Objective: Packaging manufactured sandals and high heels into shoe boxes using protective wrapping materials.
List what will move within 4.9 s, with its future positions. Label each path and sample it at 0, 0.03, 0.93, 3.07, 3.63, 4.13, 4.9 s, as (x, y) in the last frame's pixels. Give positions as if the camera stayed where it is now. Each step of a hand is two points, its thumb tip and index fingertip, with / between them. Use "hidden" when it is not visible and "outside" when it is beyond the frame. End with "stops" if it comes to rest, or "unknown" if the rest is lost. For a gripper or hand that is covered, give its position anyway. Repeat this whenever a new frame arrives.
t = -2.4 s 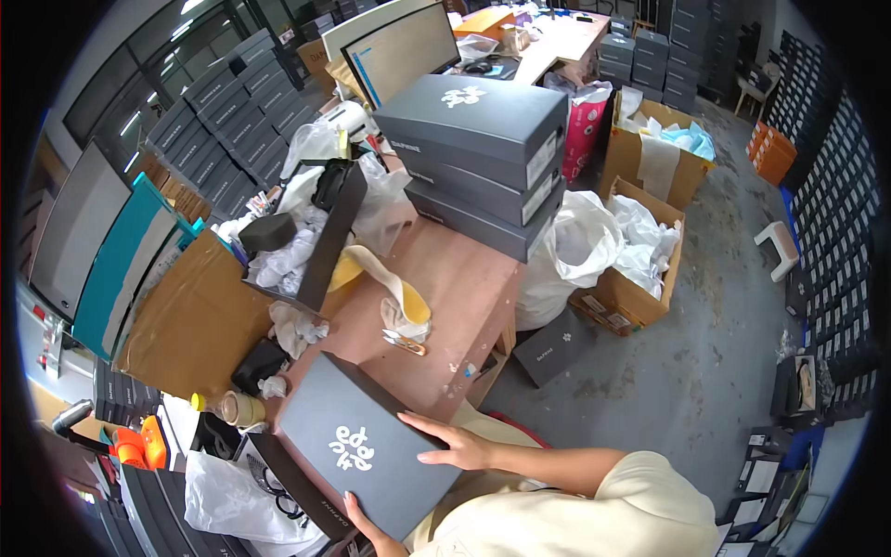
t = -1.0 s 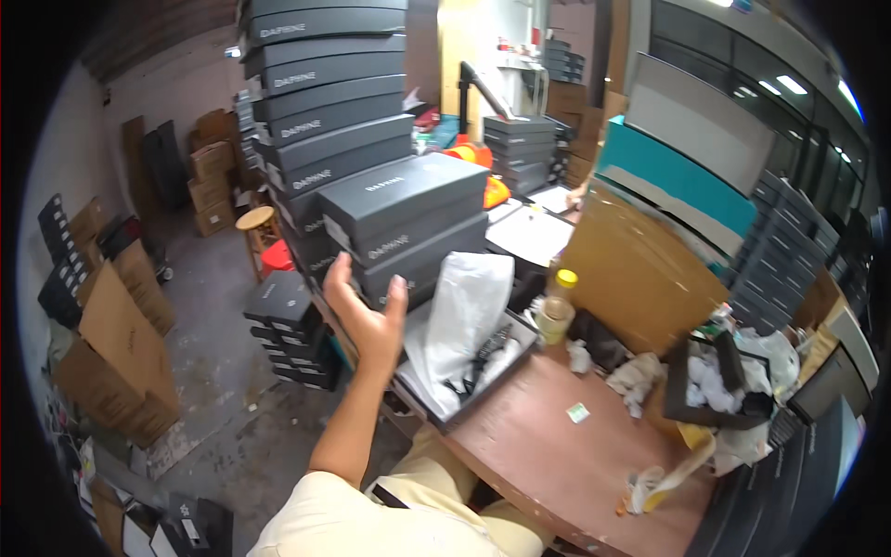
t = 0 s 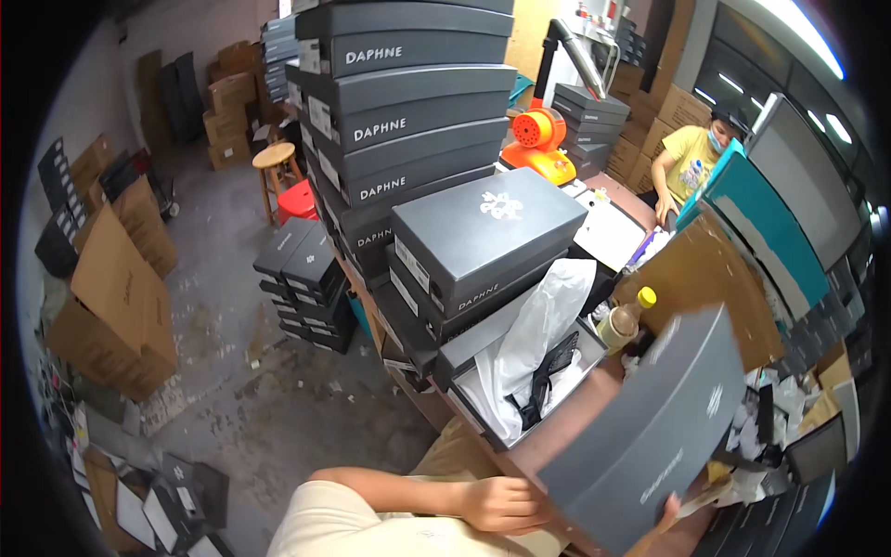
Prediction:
dark grey shoe box base: (643, 439) (637, 453) (583, 529) (547, 479) stops
dark grey shoe box lid: (661, 425) (655, 442) (695, 367) (482, 209) stops
black heeled sandal: hidden hidden hidden (613, 416) (607, 472) (603, 465) (638, 509)
white fabric shoe bag: hidden hidden hidden (573, 414) (572, 473) (563, 439) (563, 354)
left hand: (544, 507)/(555, 504) (533, 509)/(543, 506) (615, 475)/(645, 412) (602, 402)/(612, 351) (597, 400)/(618, 384) (616, 401)/(630, 372) (571, 317)/(574, 293)
right hand: (656, 476)/(646, 456) (651, 488)/(641, 468) (609, 510)/(629, 492) (635, 485)/(656, 470) (609, 546)/(614, 531) (595, 520)/(614, 495) (630, 549)/(664, 520)

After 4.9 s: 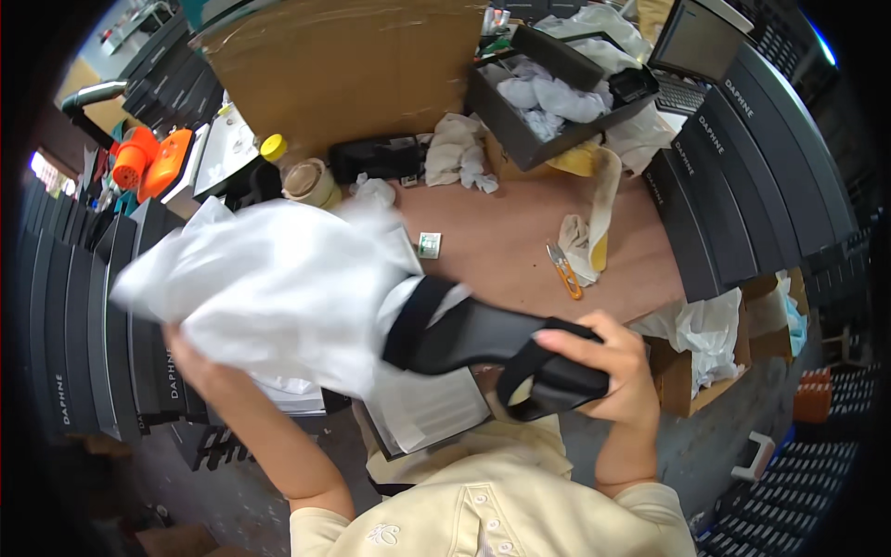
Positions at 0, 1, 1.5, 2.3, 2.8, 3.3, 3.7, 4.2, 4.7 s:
black heeled sandal: (494, 345) (530, 291) stops
black heeled sandal: hidden hidden hidden (398, 328) (349, 294) (336, 333) (359, 345) (446, 326) (624, 362)
white fabric shoe bag: (271, 292) (393, 374) (379, 518) (402, 478) (426, 433) stops
white fabric shoe bag: hidden hidden (384, 365) (387, 315) (339, 279) (353, 324) (376, 343) (454, 333) (333, 282)
white ribbed foam sheet: (425, 401) (446, 293) (312, 362) stops
left hand: (180, 325)/(178, 289) (447, 396)/(426, 377) (369, 530)/(364, 523) (338, 340)/(332, 315) (277, 299)/(295, 257) (250, 340)/(270, 272) (247, 335)/(267, 286) (315, 317)/(330, 315) (406, 351)/(388, 345)
right hand: (548, 386)/(541, 332) (533, 338)/(520, 300) (426, 412)/(411, 361) (428, 331)/(406, 307) (421, 398)/(411, 331) (454, 355)/(454, 332) (467, 400)/(448, 345) (495, 398)/(499, 334) (639, 457)/(653, 401)

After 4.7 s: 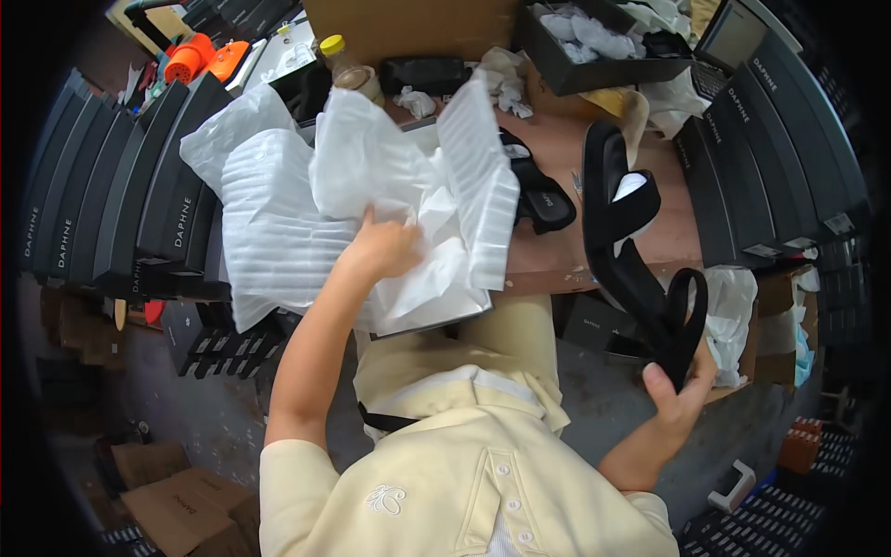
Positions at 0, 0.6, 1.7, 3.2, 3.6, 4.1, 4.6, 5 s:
black heeled sandal: (536, 188) (536, 188) (536, 188) (536, 188) (536, 188) (522, 170) (560, 164) (534, 181)
black heeled sandal: (638, 258) (549, 309) (531, 342) (441, 310) (422, 260) (416, 207) (403, 200) (417, 183)
white fabric shoe bag: (365, 160) (355, 144) stops
left hand: (420, 239)/(403, 232) (523, 278)/(579, 285) (514, 350)/(529, 337) (405, 304)/(459, 256) (379, 317)/(398, 201) (425, 280)/(364, 204) (389, 242)/(396, 215) (437, 232)/(455, 217)
right hand: (647, 370)/(665, 315) (659, 398)/(650, 329) (547, 305)/(548, 346) (482, 252)/(445, 285) (568, 190)/(588, 144) (539, 220)/(565, 184) (591, 257)/(557, 233) (598, 257)/(519, 262)

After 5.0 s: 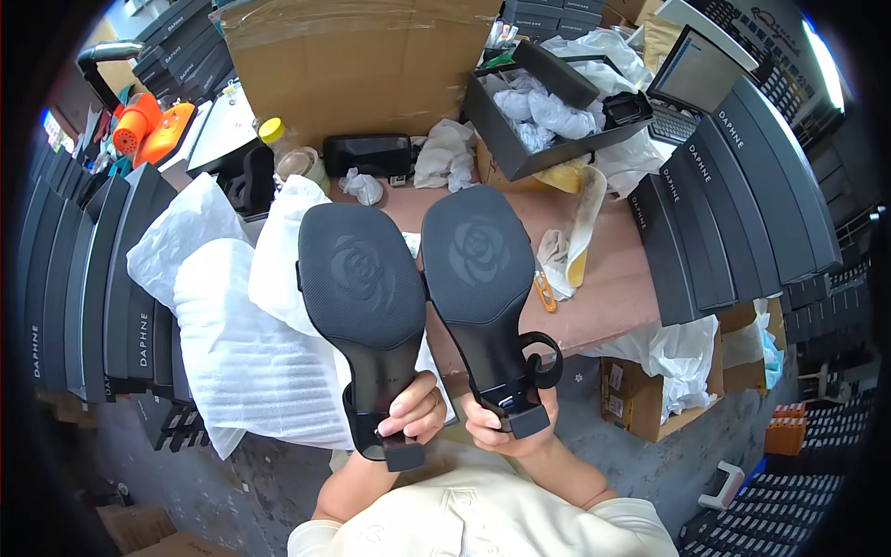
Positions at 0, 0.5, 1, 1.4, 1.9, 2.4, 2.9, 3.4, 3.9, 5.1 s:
black heeled sandal: (487, 299) (497, 321) (489, 268) (488, 271) (485, 278) stops
black heeled sandal: (369, 320) (359, 354) (403, 344) (460, 297) (541, 304) (550, 344) (490, 346) (516, 317) (455, 364) (188, 333)
white fabric shoe bag: (285, 251) (285, 251) (285, 251) (285, 251) (285, 251) (400, 222) (381, 253) (419, 285) (420, 297) (175, 355)
left hand: (395, 364)/(411, 361) (397, 396)/(422, 398) (403, 373)/(423, 380) (487, 373)/(472, 319) (268, 180)/(251, 183) (399, 288)/(399, 275) (349, 249)/(349, 219) (454, 302)/(472, 247) (395, 219)/(383, 238) (175, 367)/(168, 311)
right hand: (555, 365)/(478, 385) (554, 396)/(475, 404) (511, 321)/(533, 267) (508, 374)/(507, 332) (595, 374)/(605, 324) (611, 423)/(597, 390) (517, 416)/(527, 384) (534, 343)/(544, 328) (494, 399)/(466, 391) (313, 427)/(291, 392)

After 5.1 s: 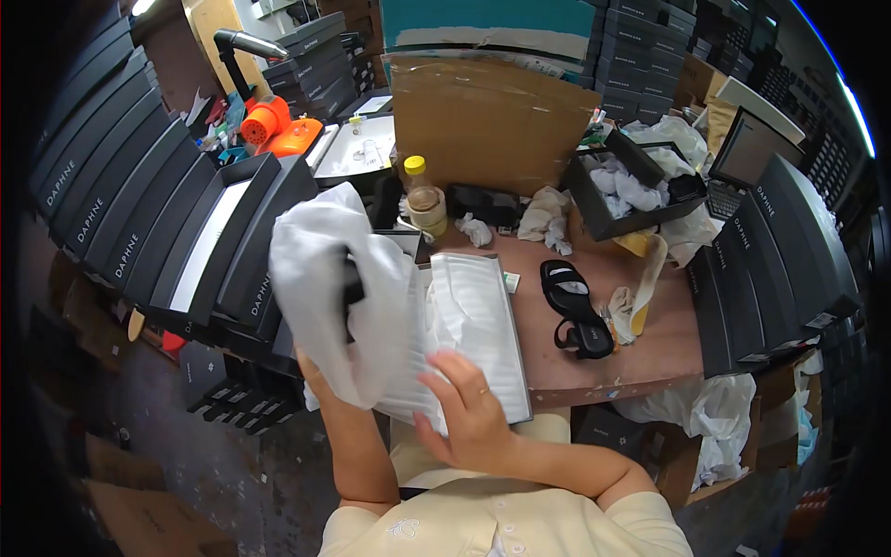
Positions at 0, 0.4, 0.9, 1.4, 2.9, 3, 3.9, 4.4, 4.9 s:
black heeled sandal: (575, 309) (575, 309) (575, 309) (575, 309) (575, 309) (575, 309) (602, 331) (569, 364) (614, 380)
black heeled sandal: (345, 285) (389, 246) (451, 265) (470, 335) hidden hidden hidden hidden hidden
white fabric shoe bag: (448, 313) (467, 322) (562, 275) (562, 275) (499, 247) (491, 236) (552, 200) (560, 274) (582, 336)
white fabric shoe bag: (341, 292) (383, 247) (450, 266) (470, 336) hidden hidden hidden hidden hidden
left hand: (329, 305)/(326, 267) (367, 265)/(361, 253) (463, 316)/(457, 297) (390, 431)/(386, 428) (425, 166)/(443, 188) (418, 167)/(431, 178) (530, 235)/(503, 229) (517, 293)/(529, 264) (598, 407)/(626, 371)
right hand: (424, 389)/(423, 350) (457, 367)/(460, 352) (647, 253)/(669, 220) (460, 366)/(473, 342) (554, 335)/(555, 319) (552, 334)/(554, 307) (646, 428)/(615, 390) (617, 427)/(579, 411) (618, 431)/(623, 402)

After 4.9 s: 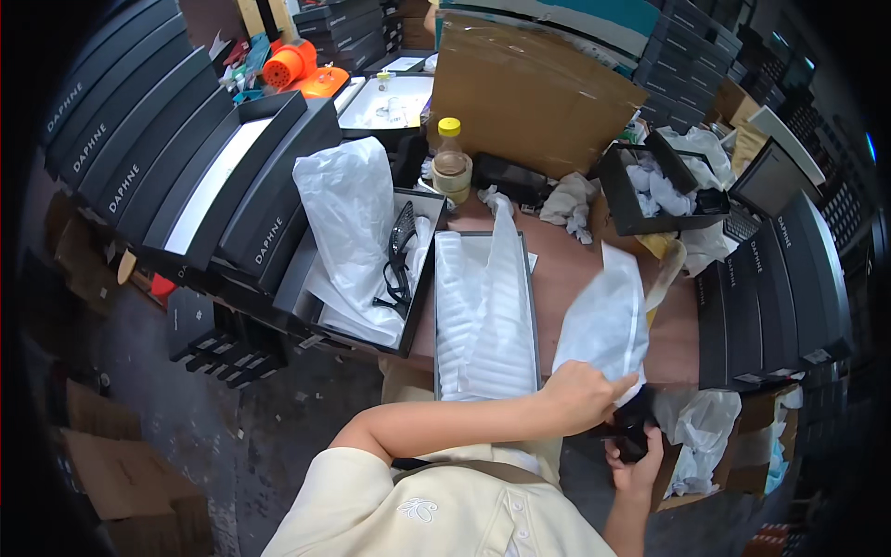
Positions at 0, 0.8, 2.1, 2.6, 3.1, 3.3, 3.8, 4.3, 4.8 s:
black heeled sandal: (620, 376) (634, 361) (633, 371) (598, 373) (585, 390) (589, 412) (625, 392) (535, 322) (488, 310)
white fabric shoe bag: (606, 327) (637, 341) (602, 393) (580, 398) (562, 401) (582, 422) (620, 405) (542, 330) (494, 327)
left hand: (605, 400)/(638, 368) (604, 380)/(636, 348) (622, 385)/(606, 366) (583, 429)/(581, 402) (581, 389)/(575, 313) (597, 414)/(591, 386) (431, 274)/(430, 246) (563, 385)/(574, 351) (486, 323)/(474, 283)
right hand: (621, 427)/(627, 399) (655, 392)/(638, 364) (611, 385)/(640, 339) (575, 401)/(622, 345) (577, 414)/(603, 372) (573, 419)/(596, 377) (629, 410)/(659, 361) (508, 281)/(518, 252) (482, 296)/(490, 258)

